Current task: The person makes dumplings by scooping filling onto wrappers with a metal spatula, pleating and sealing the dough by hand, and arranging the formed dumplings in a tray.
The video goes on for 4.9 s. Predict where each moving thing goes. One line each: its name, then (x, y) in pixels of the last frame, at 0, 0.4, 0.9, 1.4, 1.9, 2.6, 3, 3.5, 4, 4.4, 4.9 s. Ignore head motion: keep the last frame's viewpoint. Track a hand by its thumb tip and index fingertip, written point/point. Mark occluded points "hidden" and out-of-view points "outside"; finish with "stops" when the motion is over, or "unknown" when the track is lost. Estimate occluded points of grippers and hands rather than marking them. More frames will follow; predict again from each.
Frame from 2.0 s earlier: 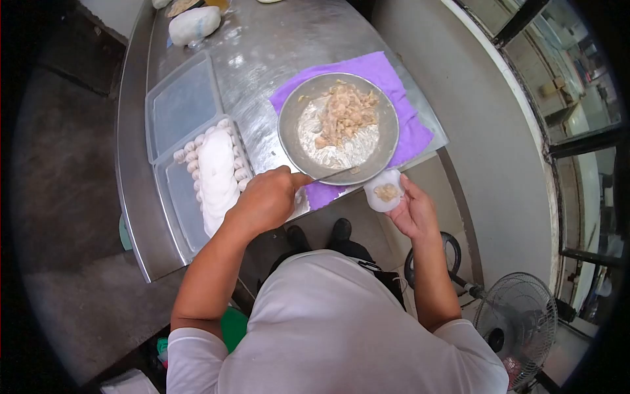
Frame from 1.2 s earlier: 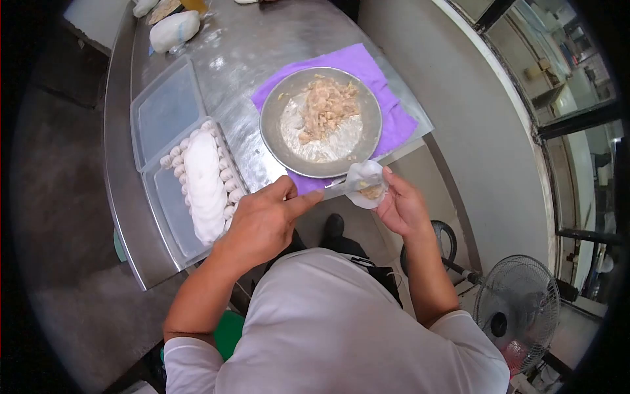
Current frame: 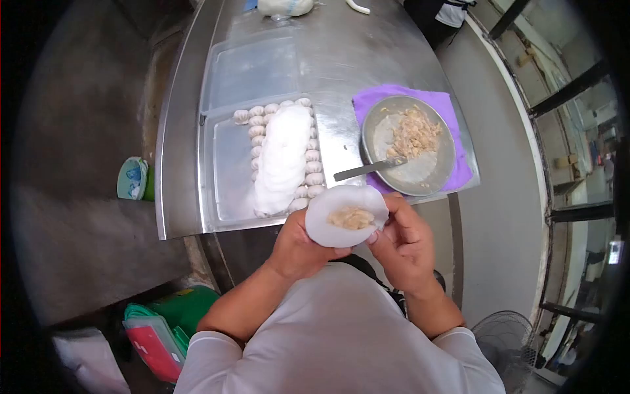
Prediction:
white dumpling wrapper with filling: (346, 216) (237, 248) (196, 261) (182, 269) (181, 272) (187, 265) (194, 260) (247, 255) (330, 233) (301, 232) (233, 221)
left hand: (349, 250)/(352, 208) (272, 269)/(256, 229) (228, 273)/(210, 241) (206, 283)/(188, 253) (204, 292)/(190, 260) (206, 285)/(195, 257) (208, 278)/(201, 251) (252, 266)/(243, 237) (326, 238)/(317, 221) (296, 224)/(293, 215) (237, 216)/(258, 213)
right hand: (367, 236)/(362, 206) (269, 270)/(272, 222) (219, 255)/(217, 242) (208, 270)/(203, 257) (204, 275)/(195, 262) (203, 268)/(200, 255) (209, 268)/(209, 259) (270, 262)/(271, 252) (343, 232)/(338, 219) (312, 225)/(308, 211) (242, 227)/(233, 214)

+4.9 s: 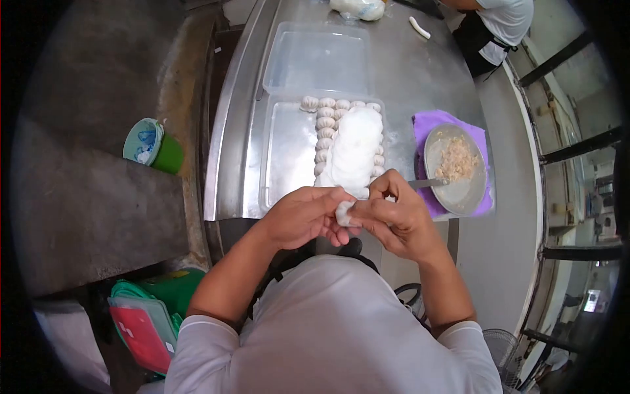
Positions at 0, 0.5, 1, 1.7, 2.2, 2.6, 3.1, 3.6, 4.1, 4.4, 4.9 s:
metal spatula: (423, 183) (423, 183) (423, 183) (423, 183) (423, 183) (423, 183) (423, 183) (423, 183) (423, 183) (423, 183) (438, 175)
white dumpling wrapper with filling: (345, 213) (341, 192) (344, 187) (302, 114) (309, 112) stops
white dumpling wrapper with filling: hidden hidden hidden hidden hidden hidden (361, 117) (360, 117) (363, 117) (363, 111) (430, 142)
left hand: (342, 208)/(357, 208) (339, 201)/(344, 176) (344, 191)/(343, 170) (305, 121)/(305, 107) (311, 119)/(306, 103) (310, 120)/(299, 100) (326, 138)/(319, 127) (350, 134)/(347, 131) (355, 128)/(350, 123) (363, 104)/(362, 100) (434, 130)/(431, 124)
right hand: (359, 221)/(358, 206) (352, 185)/(358, 197) (359, 174)/(357, 191) (354, 175)/(353, 177) (378, 171)/(377, 172) (364, 142)/(365, 133) (363, 137)/(358, 131) (361, 135)/(362, 127) (365, 134)/(367, 129) (372, 104)/(373, 107) (444, 102)/(418, 111)

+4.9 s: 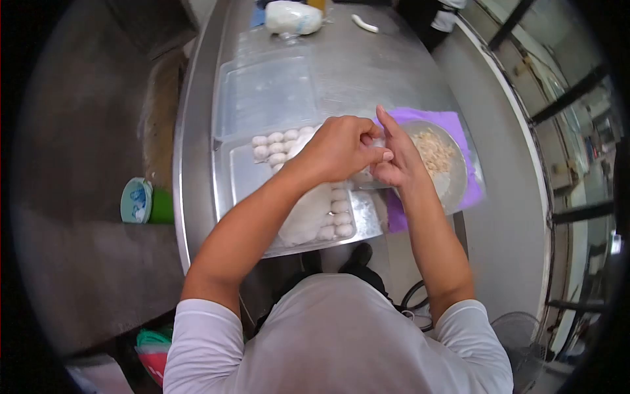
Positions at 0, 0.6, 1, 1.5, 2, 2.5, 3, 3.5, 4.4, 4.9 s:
metal spatula: (394, 183) (430, 172) (427, 194) (442, 223) (439, 210) (444, 228) (444, 237) (418, 185) (391, 189) (391, 189)
white dumpling wrapper with filling: (374, 158) (452, 234) (446, 235) (450, 228) (451, 236) (447, 232) (448, 237) (450, 227) (373, 264) (336, 284)
left hand: (372, 146)/(369, 139) (401, 178)/(410, 169) (395, 194)/(409, 189) (410, 229)/(425, 225) (407, 213)/(422, 207) (409, 232)/(427, 224) (408, 238)/(430, 233) (397, 196)/(402, 183) (395, 282)/(396, 247) (362, 296)/(360, 266)
right hand: (380, 109)/(357, 126) (468, 224)/(456, 220) (463, 225)/(451, 220) (467, 218)/(454, 209) (468, 228)/(454, 221) (465, 222)/(451, 214) (468, 226)/(450, 220) (467, 217)/(453, 209) (393, 282)/(410, 225) (369, 283)/(373, 264)

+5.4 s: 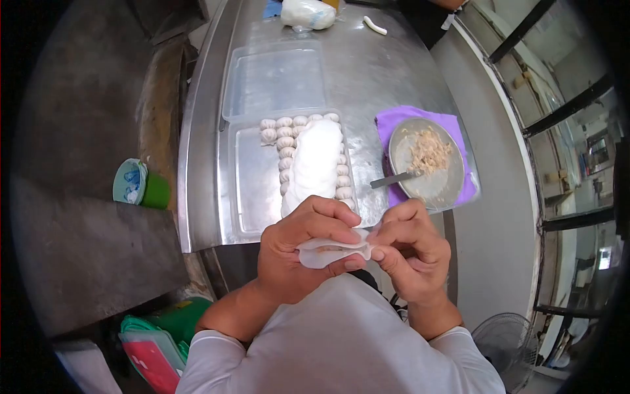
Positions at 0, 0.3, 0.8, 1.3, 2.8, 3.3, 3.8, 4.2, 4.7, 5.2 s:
white dumpling wrapper with filling: (335, 250) (333, 245) (341, 237) (350, 239) (342, 240) (312, 204) (287, 180) (266, 146) stops
left hand: (362, 266)/(355, 239) (356, 259)/(351, 235) (356, 254)/(350, 229) (356, 254)/(353, 231) (334, 241)/(334, 229) (303, 202)/(314, 185) (293, 187)/(283, 169) (266, 151)/(265, 137) (269, 148)/(267, 135) (265, 152)/(257, 142)
right hand: (371, 249)/(371, 237) (365, 248)/(365, 234) (364, 250)/(368, 240) (363, 247)/(366, 236) (346, 239)/(346, 230) (334, 211)/(335, 200) (320, 189)/(320, 201) (324, 208)/(325, 209) (329, 203)/(331, 203) (308, 166)/(316, 158)

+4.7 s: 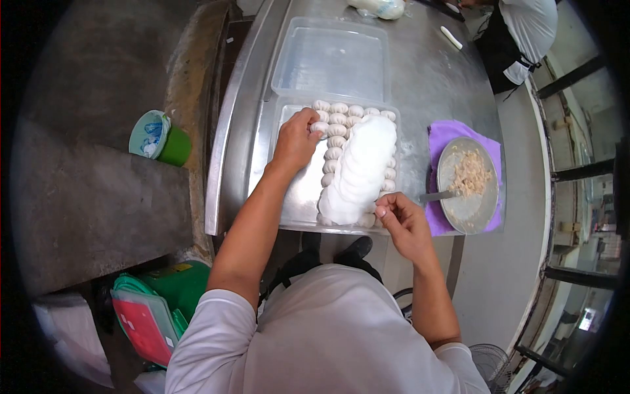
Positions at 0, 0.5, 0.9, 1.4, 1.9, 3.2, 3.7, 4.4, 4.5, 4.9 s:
metal spatula: (440, 195) (440, 195) (440, 195) (440, 195) (440, 195) (440, 195) (440, 195) (478, 195) (481, 195) (481, 204)
round white dumpling wrapper: hidden hidden (376, 131) (371, 129) (366, 128) (442, 175) (474, 236) (483, 251) stops
left hand: (320, 132)/(321, 118) (316, 136)/(308, 124) (304, 160)/(300, 153) (307, 159)/(306, 154) (309, 162)/(308, 156) (459, 179)/(456, 165) (485, 223)/(489, 211) (459, 196)/(466, 190) (462, 194)/(469, 189) (460, 200)/(466, 194)
right hand: (379, 210)/(379, 210) (360, 164)/(370, 156) (360, 160)/(364, 156) (366, 156)/(360, 151) (364, 149)/(364, 141) (474, 175)/(466, 172) (491, 228)/(477, 218) (494, 248)/(485, 240) stops

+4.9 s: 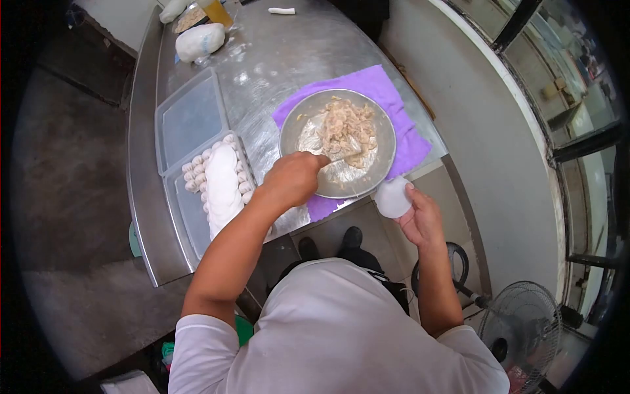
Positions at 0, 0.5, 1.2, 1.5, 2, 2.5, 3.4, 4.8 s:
metal spatula: (336, 158) (336, 178) (339, 171) (335, 177) (332, 189) (362, 197) (352, 198) (310, 167)
round white dumpling wrapper: (393, 197) (392, 195) (387, 193) (388, 195) (383, 192) (391, 191) (381, 190) (229, 217)
left hand: (304, 171)/(320, 157) (307, 183)/(322, 176) (306, 180)/(326, 171) (303, 181)/(321, 176) (300, 206)/(317, 192) (329, 213)/(347, 200) (310, 213)/(333, 195) (202, 232)/(214, 210)
right hand: (410, 185)/(395, 180) (408, 182)/(395, 178) (400, 180)/(386, 175) (402, 182)/(388, 177) (397, 177)/(382, 172) (412, 177)/(390, 171) (405, 174)/(380, 169) (245, 237)/(238, 204)

